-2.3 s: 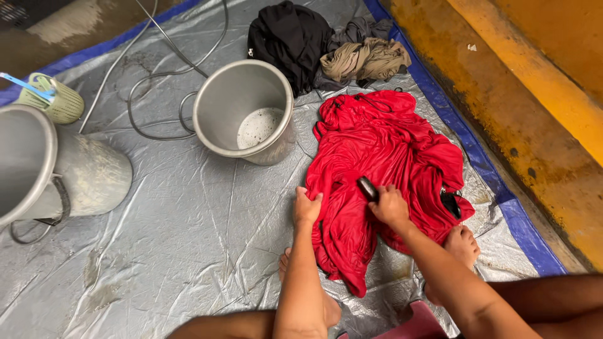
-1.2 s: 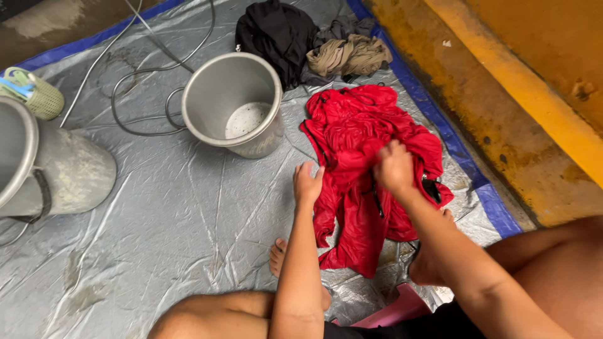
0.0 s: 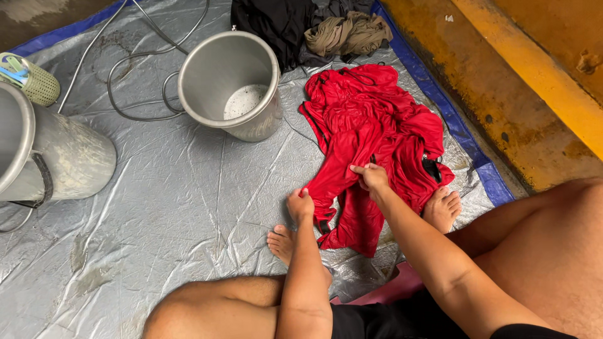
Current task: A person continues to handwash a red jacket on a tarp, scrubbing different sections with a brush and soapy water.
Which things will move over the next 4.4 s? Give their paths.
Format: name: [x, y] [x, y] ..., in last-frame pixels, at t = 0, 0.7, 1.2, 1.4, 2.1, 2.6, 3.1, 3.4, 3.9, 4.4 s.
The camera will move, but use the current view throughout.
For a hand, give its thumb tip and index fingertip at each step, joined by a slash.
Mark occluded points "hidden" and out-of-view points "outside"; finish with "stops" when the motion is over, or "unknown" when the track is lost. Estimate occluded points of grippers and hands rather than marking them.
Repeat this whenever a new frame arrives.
red jacket: [369, 146] [373, 146] [371, 135] [375, 135] [364, 138] [358, 138] [357, 134] [357, 136] [361, 132] [357, 114]
dark scrub brush: hidden hidden hidden hidden [395, 151] [361, 130] [363, 110] [350, 107] [336, 106] [336, 133]
left hand: [306, 188]/[304, 189] [275, 192]/[279, 192] [367, 176]/[366, 155] [365, 179]/[355, 161] [361, 188]/[351, 168] [341, 185]/[330, 161] [359, 199]/[343, 181] [356, 202]/[342, 183] [357, 200]/[343, 181] [354, 177]/[340, 160]
right hand: [348, 167]/[359, 172] [350, 163]/[355, 158] [375, 165]/[372, 156] [375, 164]/[382, 159] [380, 160]/[402, 152] [349, 135]/[365, 121] [359, 123]/[356, 104] [350, 117]/[347, 110] [336, 121]/[329, 106] [337, 147]/[325, 133]

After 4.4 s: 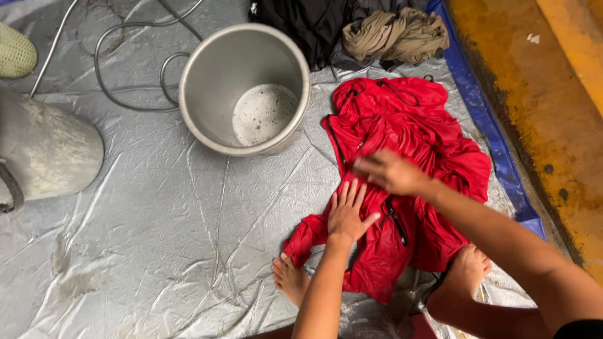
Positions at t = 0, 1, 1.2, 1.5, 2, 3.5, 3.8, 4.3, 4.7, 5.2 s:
red jacket: [400, 155] [401, 183] [403, 186] [399, 179] [409, 164] [408, 189] stops
dark scrub brush: [367, 168] [388, 158] [386, 162] [411, 155] [372, 181] [325, 196] [325, 179] [305, 128] [306, 131] [297, 146]
gray bucket of soapy water: [245, 90] [245, 90] [245, 90] [245, 90] [245, 90] [281, 121] [293, 129] [301, 136] [306, 131] [299, 126]
left hand: [379, 218]/[364, 191] [384, 233]/[363, 198] [383, 233]/[363, 199] [384, 232]/[364, 198] [384, 231]/[365, 198] [295, 184]/[294, 180] [303, 193]/[280, 195] [304, 202]/[264, 204] [305, 199]/[287, 184] [306, 193]/[291, 181]
right hand: [365, 184]/[354, 166] [379, 158]/[390, 174] [376, 152]/[380, 172] [399, 167]/[398, 142] [370, 192]/[356, 188] [330, 214]/[311, 194] [328, 198]/[316, 181] [309, 143]/[307, 144] [298, 145]/[301, 140] [298, 151]/[297, 146]

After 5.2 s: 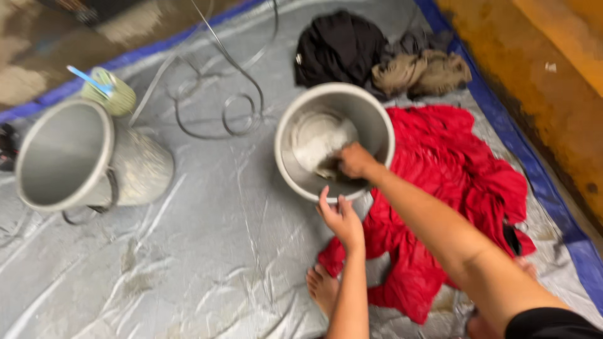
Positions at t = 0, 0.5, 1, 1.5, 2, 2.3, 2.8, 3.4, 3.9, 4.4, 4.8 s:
red jacket: [435, 193] [435, 193] [428, 191] [434, 184] [433, 183] [429, 188] [436, 171] [433, 177] stops
dark scrub brush: [333, 164] [401, 176] [419, 170] [398, 192] [404, 196] [410, 165] [398, 170] [440, 146] [396, 166] [383, 211] [409, 180]
gray bucket of soapy water: [334, 143] [298, 122] stops
left hand: [340, 202]/[327, 191] [344, 175]/[315, 155] [394, 248]/[396, 229] [397, 250]/[399, 231] [396, 248]/[398, 228] [389, 232]/[387, 213] [379, 230]/[383, 211] [388, 261]/[392, 239] [392, 263]/[393, 240] [375, 249]/[368, 238] [346, 235]/[341, 235]
right hand: [333, 168]/[333, 165] [405, 194]/[403, 176] [415, 171]/[420, 197] [390, 201]/[393, 200] [412, 212]/[397, 199] [418, 179]/[400, 168] [397, 176]/[394, 171] [435, 159]/[429, 141] [419, 168]/[409, 157] [381, 219]/[385, 209] [407, 197]/[401, 182]

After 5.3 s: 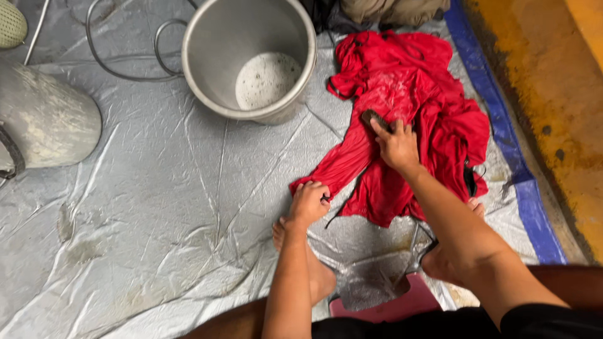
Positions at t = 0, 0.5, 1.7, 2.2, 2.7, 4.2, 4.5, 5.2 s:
dark scrub brush: [376, 122] [339, 175] [455, 104] [423, 100] [389, 115] [437, 167] [411, 181] [419, 169]
left hand: [329, 206]/[328, 202] [332, 206]/[321, 187] [307, 185]/[300, 173] [341, 154]/[348, 138] [341, 130]/[346, 123] [334, 174]/[320, 174] [357, 186]/[329, 172] [360, 171]/[338, 166]
right hand: [375, 143]/[370, 126] [344, 189]/[329, 179] [444, 118]/[458, 94] [417, 114]/[425, 92] [391, 132]/[390, 110] [434, 187]/[440, 164] [411, 203]/[411, 182] [431, 192]/[429, 182]

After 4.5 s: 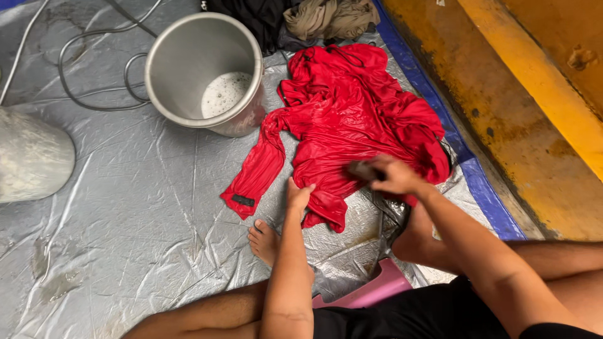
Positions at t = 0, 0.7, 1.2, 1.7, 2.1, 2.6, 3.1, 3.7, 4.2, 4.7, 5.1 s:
red jacket: [353, 130] [349, 133] [349, 129] [347, 124] [352, 121] [345, 134] [345, 135] [345, 135] [346, 136] stops
dark scrub brush: [365, 171] [368, 159] [310, 126] [309, 159] [312, 182] [331, 93] [333, 128] [328, 184] [317, 152] [331, 128] [331, 144]
left hand: [320, 184]/[294, 175] [318, 169]/[300, 168] [304, 120]/[313, 105] [315, 120]/[306, 102] [315, 146]/[320, 130] [310, 172]/[309, 160] [313, 132]/[319, 114] [301, 125]/[304, 108] [301, 151]/[314, 128] [307, 147]/[315, 128] [311, 148]/[314, 128]
right hand: [368, 191]/[366, 173] [381, 177]/[379, 170] [315, 142]/[308, 121] [313, 173]/[308, 172] [320, 193]/[315, 185] [333, 114]/[329, 91] [344, 144]/[337, 128] [342, 190]/[327, 180] [323, 164]/[314, 147] [342, 143]/[333, 134] [342, 151]/[332, 140]

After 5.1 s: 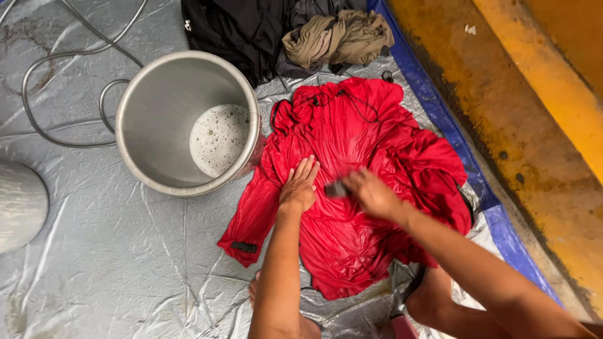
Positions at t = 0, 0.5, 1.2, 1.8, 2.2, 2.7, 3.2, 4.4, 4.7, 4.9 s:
red jacket: [351, 179] [352, 180] [346, 175] [348, 179] [351, 185] [345, 186] [348, 187] [347, 193] [336, 187] [340, 187]
dark scrub brush: [339, 189] [353, 149] [340, 147] [354, 220] [391, 185] [406, 169] [405, 156] [390, 174] [396, 159] [384, 145]
left hand: [315, 190]/[318, 166] [339, 195]/[340, 173] [333, 163]/[330, 145] [338, 201]/[331, 190] [331, 279]/[320, 220] [312, 286]/[325, 235] [364, 282]/[373, 265] [340, 246]/[313, 200] [314, 235]/[289, 186] [334, 234]/[323, 214]
right hand: [352, 198]/[340, 184] [361, 168]/[351, 148] [343, 165]/[336, 146] [362, 238]/[358, 221] [388, 202]/[394, 180] [401, 185]/[404, 162] [398, 170]/[398, 149] [389, 189]/[390, 166] [393, 175]/[395, 152] [385, 162]/[385, 140]

